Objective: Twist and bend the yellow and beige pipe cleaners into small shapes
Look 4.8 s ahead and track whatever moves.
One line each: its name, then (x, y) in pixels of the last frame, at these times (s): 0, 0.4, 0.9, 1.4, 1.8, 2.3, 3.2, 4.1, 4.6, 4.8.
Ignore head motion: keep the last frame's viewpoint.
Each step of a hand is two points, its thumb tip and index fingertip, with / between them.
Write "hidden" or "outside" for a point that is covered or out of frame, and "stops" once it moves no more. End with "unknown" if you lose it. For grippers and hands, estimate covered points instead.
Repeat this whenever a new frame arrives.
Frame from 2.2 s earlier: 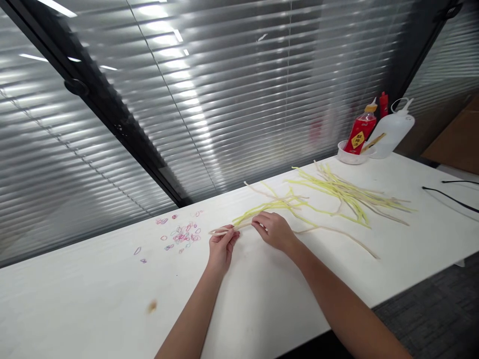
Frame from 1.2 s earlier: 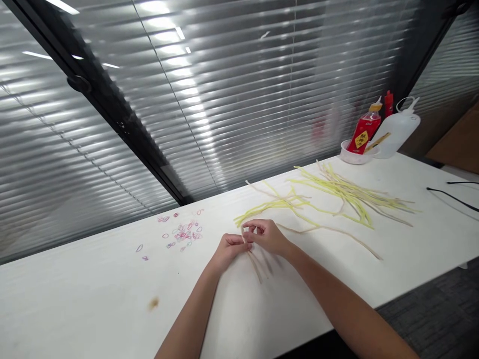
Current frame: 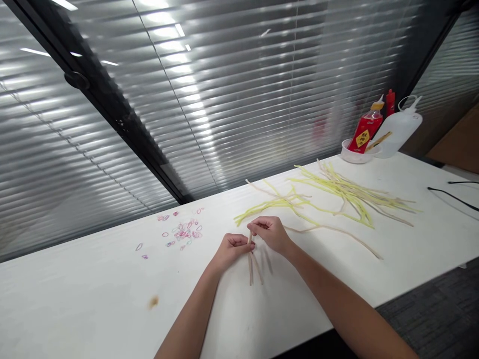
beige pipe cleaner: (251, 253) (249, 250) (249, 248) (246, 237) (245, 232) (243, 228) stops
left hand: (255, 246)/(254, 251) (250, 243)/(253, 246) (246, 241)/(247, 244) (242, 232)/(244, 236) (238, 226)/(239, 229) (233, 224)/(232, 225) (234, 228)/(230, 230) (235, 229)/(232, 232) stops
right hand: (250, 226)/(251, 233) (251, 222)/(251, 229) (251, 221)/(250, 222) (253, 220)/(252, 220) (253, 223)/(251, 223) (251, 228)/(247, 229) (250, 227)/(247, 221) (251, 224)/(248, 224) (257, 215)/(255, 209) (273, 204)/(273, 195)

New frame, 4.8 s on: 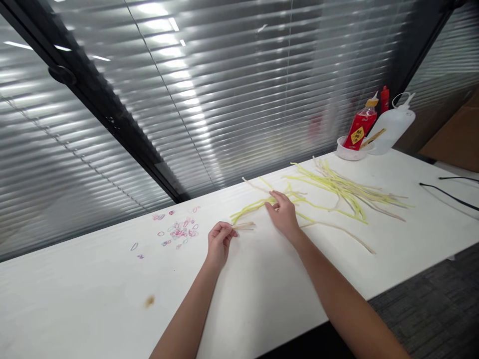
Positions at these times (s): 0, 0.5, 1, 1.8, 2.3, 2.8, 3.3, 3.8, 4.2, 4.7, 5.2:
beige pipe cleaner: (241, 226) (245, 224) (247, 225) (244, 230) (253, 243) stops
beige pipe cleaner: (266, 191) (266, 191) (266, 191) (266, 191) (266, 191) (269, 190) (236, 220) (247, 208) (241, 196) (232, 213) (230, 212)
left hand: (232, 227)/(231, 229) (238, 231)/(236, 230) (239, 230)/(239, 225) (240, 229)/(240, 227) (246, 235)/(248, 234) (236, 227)/(242, 231) (209, 218)/(216, 220) (216, 220)/(217, 219) (232, 226)/(229, 222) (242, 231)/(238, 226) (242, 232)/(240, 232)
right hand: (268, 202)/(269, 192) (285, 199)/(282, 197) (261, 208)/(255, 205) (247, 232)/(244, 234) (288, 199)/(285, 197) (282, 196)/(279, 198) (265, 213)/(264, 217) (273, 199)/(274, 198) (267, 205)/(268, 205) (247, 229)/(247, 226) (243, 236)/(244, 230)

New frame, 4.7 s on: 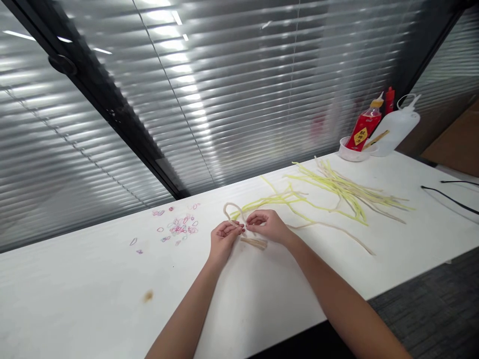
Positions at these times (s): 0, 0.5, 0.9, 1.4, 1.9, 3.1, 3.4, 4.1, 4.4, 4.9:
beige pipe cleaner: (233, 210) (230, 210) (228, 211) (227, 213) (226, 214) (222, 227) (235, 235) (242, 246) (243, 241) (243, 242)
left hand: (242, 228)/(238, 224) (242, 230)/(239, 230) (242, 231)/(241, 230) (242, 233)/(240, 231) (241, 233)/(240, 229) (245, 239)/(241, 237) (249, 254)/(244, 253) (247, 256)/(240, 257) (250, 252)/(243, 252) (241, 234)/(249, 249)
right hand: (247, 228)/(247, 224) (243, 234)/(243, 228) (244, 231)/(243, 226) (242, 232)/(240, 228) (241, 230)/(242, 226) (243, 225)/(242, 224) (240, 233)/(238, 219) (241, 227)/(238, 223) (243, 223)/(243, 222) (243, 224)/(243, 226)

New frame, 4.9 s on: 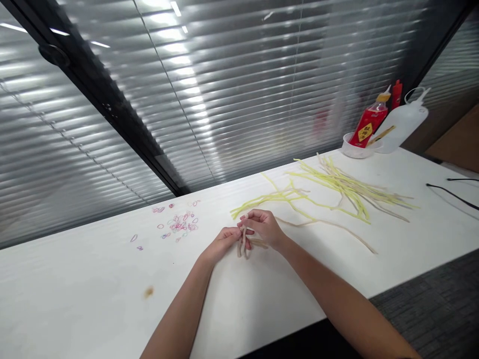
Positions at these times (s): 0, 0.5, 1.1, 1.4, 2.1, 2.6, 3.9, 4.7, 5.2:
beige pipe cleaner: (243, 240) (241, 237) (243, 225) (242, 226) (237, 239) (251, 242) (222, 222) (237, 226) (244, 207)
left hand: (241, 232)/(249, 247) (242, 231)/(247, 244) (239, 226)/(245, 242) (239, 226)/(246, 240) (243, 232)/(241, 251) (239, 230)/(245, 240) (220, 202)/(222, 196) (223, 193)/(224, 196) (227, 184)/(225, 186)
right hand: (243, 221)/(244, 223) (244, 218)/(250, 227) (246, 215)/(244, 219) (249, 216)/(250, 221) (250, 218)/(252, 222) (249, 213)/(251, 221) (225, 198)/(221, 194) (234, 192)/(227, 196) (234, 182)/(227, 184)

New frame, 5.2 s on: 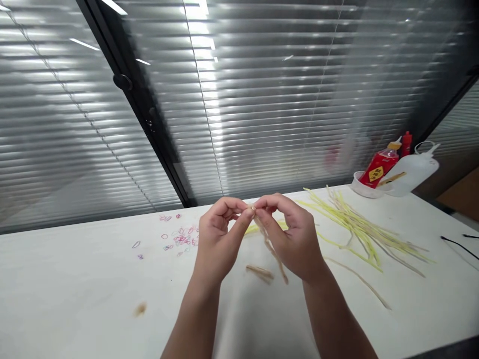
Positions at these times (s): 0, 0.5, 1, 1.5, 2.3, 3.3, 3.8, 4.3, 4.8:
beige pipe cleaner: (266, 237) (257, 224) (242, 218) (240, 212) (239, 209) (236, 205) (245, 204) (249, 202) (254, 207)
left hand: (253, 211)/(249, 212) (255, 208)/(254, 204) (224, 196)/(227, 194) (220, 195)/(221, 192) (238, 202)/(240, 203) (223, 193)/(224, 195) (229, 195)/(230, 196) (235, 198)/(236, 195) (243, 204)/(243, 203)
right hand: (260, 211)/(253, 212) (256, 207)/(263, 208) (260, 221)/(253, 218) (248, 229)/(240, 223) (252, 223)/(246, 218) (261, 222)/(261, 208) (270, 206)/(272, 196) (264, 196)/(255, 196) (269, 192)/(261, 203)

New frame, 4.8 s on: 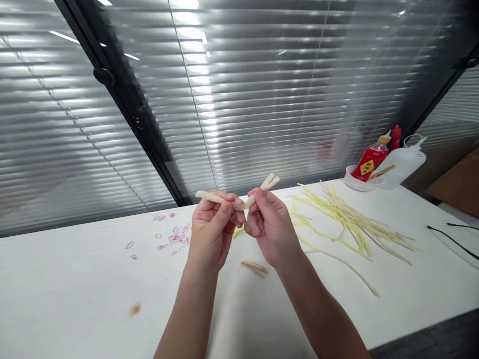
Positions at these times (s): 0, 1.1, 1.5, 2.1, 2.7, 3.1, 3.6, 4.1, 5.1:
beige pipe cleaner: (242, 204) (245, 195) (233, 192) (230, 197) (231, 197) (234, 197) (244, 205) (248, 202) (260, 222)
left hand: (231, 201)/(231, 200) (241, 199)/(249, 208) (240, 199)/(245, 201) (230, 193)/(229, 197) (232, 194)/(232, 198) (235, 196)/(237, 195) (236, 196)/(238, 200) (240, 195)/(241, 199) (254, 222)/(261, 223)
right hand: (258, 188)/(251, 200) (256, 198)/(242, 192) (251, 209)/(233, 191) (243, 206)/(237, 201) (247, 204)/(237, 203) (253, 202)/(242, 204) (259, 207)/(254, 216) (262, 206)/(255, 211) (266, 218)/(265, 218)

